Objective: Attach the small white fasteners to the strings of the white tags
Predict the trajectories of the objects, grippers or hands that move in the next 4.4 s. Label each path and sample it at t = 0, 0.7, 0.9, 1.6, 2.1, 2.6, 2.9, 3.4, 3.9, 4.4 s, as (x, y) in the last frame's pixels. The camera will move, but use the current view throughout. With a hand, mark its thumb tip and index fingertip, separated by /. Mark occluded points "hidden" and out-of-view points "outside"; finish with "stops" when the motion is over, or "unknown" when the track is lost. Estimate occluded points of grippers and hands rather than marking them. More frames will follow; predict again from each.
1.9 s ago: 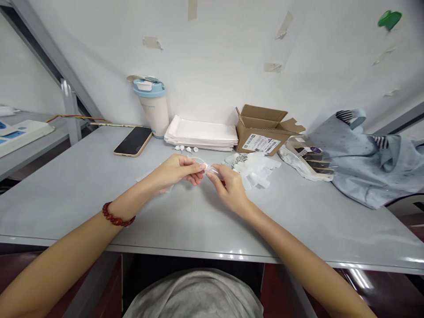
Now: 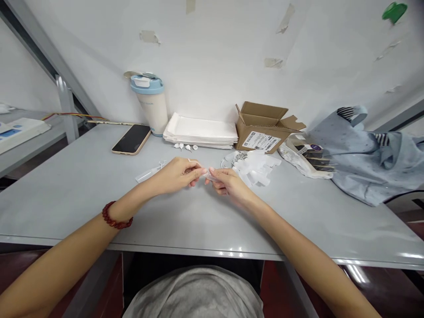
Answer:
white tag with string: (207, 175) (210, 171) (211, 171) (210, 172) (229, 176) (228, 169) (228, 164) stops
white tag with string: hidden hidden hidden hidden (169, 181) (169, 181) (169, 181) (171, 181) (186, 176) (227, 166)
white tag with string: hidden hidden hidden hidden (163, 181) (163, 181) (163, 181) (163, 181) (179, 178) (211, 187)
small white fastener: (205, 171) (205, 169) (206, 169) (208, 169) (226, 170) hidden hidden hidden hidden hidden
small white fastener: (176, 145) (176, 145) (176, 145) (176, 145) (177, 146) (174, 148) (173, 150) (170, 152) (176, 148) (201, 167)
left hand: (205, 172)/(200, 182) (206, 169)/(200, 179) (208, 170)/(204, 176) (208, 170)/(193, 185) (175, 149)/(182, 150) (173, 150)/(182, 149) (173, 150)/(177, 149) (175, 153)/(173, 153) (181, 149)/(176, 151) (211, 173)/(204, 172)
right hand: (209, 167)/(209, 184) (212, 166)/(217, 182) (213, 162)/(213, 178) (211, 167)/(215, 183) (233, 158)/(232, 158) (216, 170)/(214, 169) (202, 180)/(200, 178) (164, 186)/(176, 170) (177, 187)/(185, 169) (223, 169)/(225, 158)

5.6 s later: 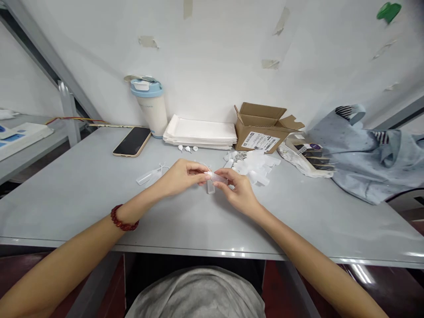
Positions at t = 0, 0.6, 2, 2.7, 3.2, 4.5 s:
left hand: (211, 177)/(212, 177) (214, 180)/(214, 185) (213, 180)/(207, 191) (213, 171)/(204, 191) (211, 177)/(206, 184) (175, 152)/(182, 148)
right hand: (215, 181)/(214, 176) (221, 174)/(218, 183) (219, 172)/(222, 188) (222, 178)/(214, 173) (220, 179)/(216, 180) (217, 180)/(219, 175)

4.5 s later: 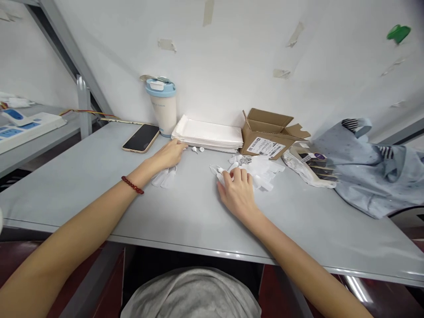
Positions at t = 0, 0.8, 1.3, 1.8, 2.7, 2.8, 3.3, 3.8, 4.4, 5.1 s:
white tag with string: (168, 180) (168, 180) (169, 179) (205, 165) (217, 173) stops
small white fastener: (185, 147) (176, 142) (172, 138) (186, 141) (213, 167) stops
left hand: (182, 151)/(188, 148) (179, 145)/(177, 143) (179, 141)/(174, 141) (194, 143)/(191, 145) (212, 170)/(209, 170) (212, 172)/(209, 168) (212, 171)/(208, 171) (213, 169)/(214, 168) (214, 167)/(212, 163) (214, 168)/(212, 172)
right hand: (222, 182)/(224, 177) (177, 179)/(185, 192) (173, 177)/(179, 187) (203, 165)/(207, 173) (219, 172)/(212, 171) (220, 167)/(215, 177) (218, 170)/(212, 171) (220, 164)/(221, 179) (221, 164)/(219, 177) (218, 169)/(212, 169)

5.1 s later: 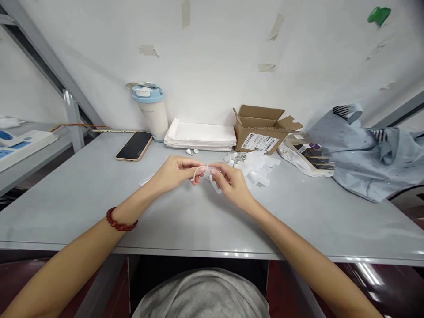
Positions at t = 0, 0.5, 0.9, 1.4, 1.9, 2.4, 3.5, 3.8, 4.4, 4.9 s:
white tag with string: (209, 173) (210, 172) (209, 172) (210, 174) (211, 173) (211, 176) (220, 169) (220, 169) (223, 174) (223, 174)
small white fastener: (203, 168) (205, 168) (204, 169) (206, 172) (208, 172) (207, 175) (217, 163) (217, 167) stops
small white fastener: (189, 151) (189, 151) (189, 151) (189, 151) (189, 151) (189, 151) (189, 151) (190, 151) (177, 158) (175, 145)
left hand: (207, 169)/(206, 174) (207, 169)/(205, 172) (208, 167)/(206, 174) (208, 169)/(198, 184) (209, 172)/(204, 181) (208, 175)/(198, 190) (184, 161)/(193, 155) (181, 160)/(193, 155) (177, 158)/(181, 160) (175, 149)/(177, 144)
right hand: (212, 170)/(206, 170) (211, 172)/(207, 170) (211, 168)/(211, 171) (213, 170)/(210, 178) (211, 167)/(215, 182) (210, 170)/(211, 182) (223, 167)/(223, 165) (225, 172)/(225, 168) (202, 187)/(201, 185) (184, 187)/(190, 191)

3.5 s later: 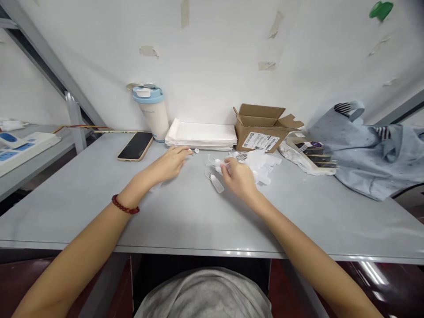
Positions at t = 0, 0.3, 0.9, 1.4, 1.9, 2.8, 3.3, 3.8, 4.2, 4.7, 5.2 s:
white tag with string: hidden (158, 184) (158, 184) (158, 184) (173, 179) (204, 168) (210, 173) (211, 172) stops
small white fastener: (190, 151) (191, 151) (178, 157) (175, 145) (166, 138) (181, 150) (202, 166) (204, 170) (207, 170) (205, 168) (208, 171)
left hand: (185, 161)/(194, 155) (182, 159)/(194, 155) (179, 158)/(182, 160) (176, 149)/(178, 144) (170, 142)/(166, 139) (186, 151)/(182, 147) (204, 165)/(203, 164) (204, 172)/(203, 168) (208, 173)/(207, 168) (208, 168)/(206, 175) (211, 170)/(208, 173)
right hand: (224, 166)/(224, 165) (226, 171)/(226, 167) (203, 187)/(202, 184) (186, 187)/(191, 191) unknown

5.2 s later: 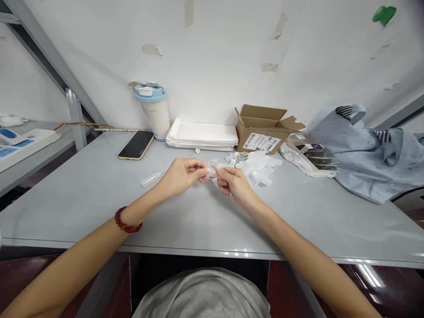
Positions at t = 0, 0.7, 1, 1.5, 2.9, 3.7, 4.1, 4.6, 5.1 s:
white tag with string: (213, 173) (216, 168) (213, 174) (216, 172) (214, 171) (225, 185) (225, 185) (225, 185) hidden
white tag with string: (148, 180) (148, 180) (148, 180) (148, 180) (148, 180) (144, 181) (162, 184) (183, 188) (204, 192)
small white fastener: (208, 171) (208, 167) (208, 173) (207, 171) (209, 168) (220, 178) (220, 178) (220, 178) hidden
left hand: (211, 171)/(208, 174) (210, 166)/(205, 181) (210, 173)/(202, 187) (208, 169)/(200, 183) (205, 166)/(195, 177) (161, 127)/(167, 139) (178, 150)/(178, 155) (189, 159)/(200, 153) (188, 160)/(200, 156)
right hand: (214, 166)/(223, 182) (215, 171)/(210, 164) (215, 168)/(217, 181) (213, 171)/(209, 172) (216, 171)/(215, 169) (152, 193)/(151, 184) (166, 189)/(168, 188) (203, 195)/(194, 196) (204, 198)/(199, 185)

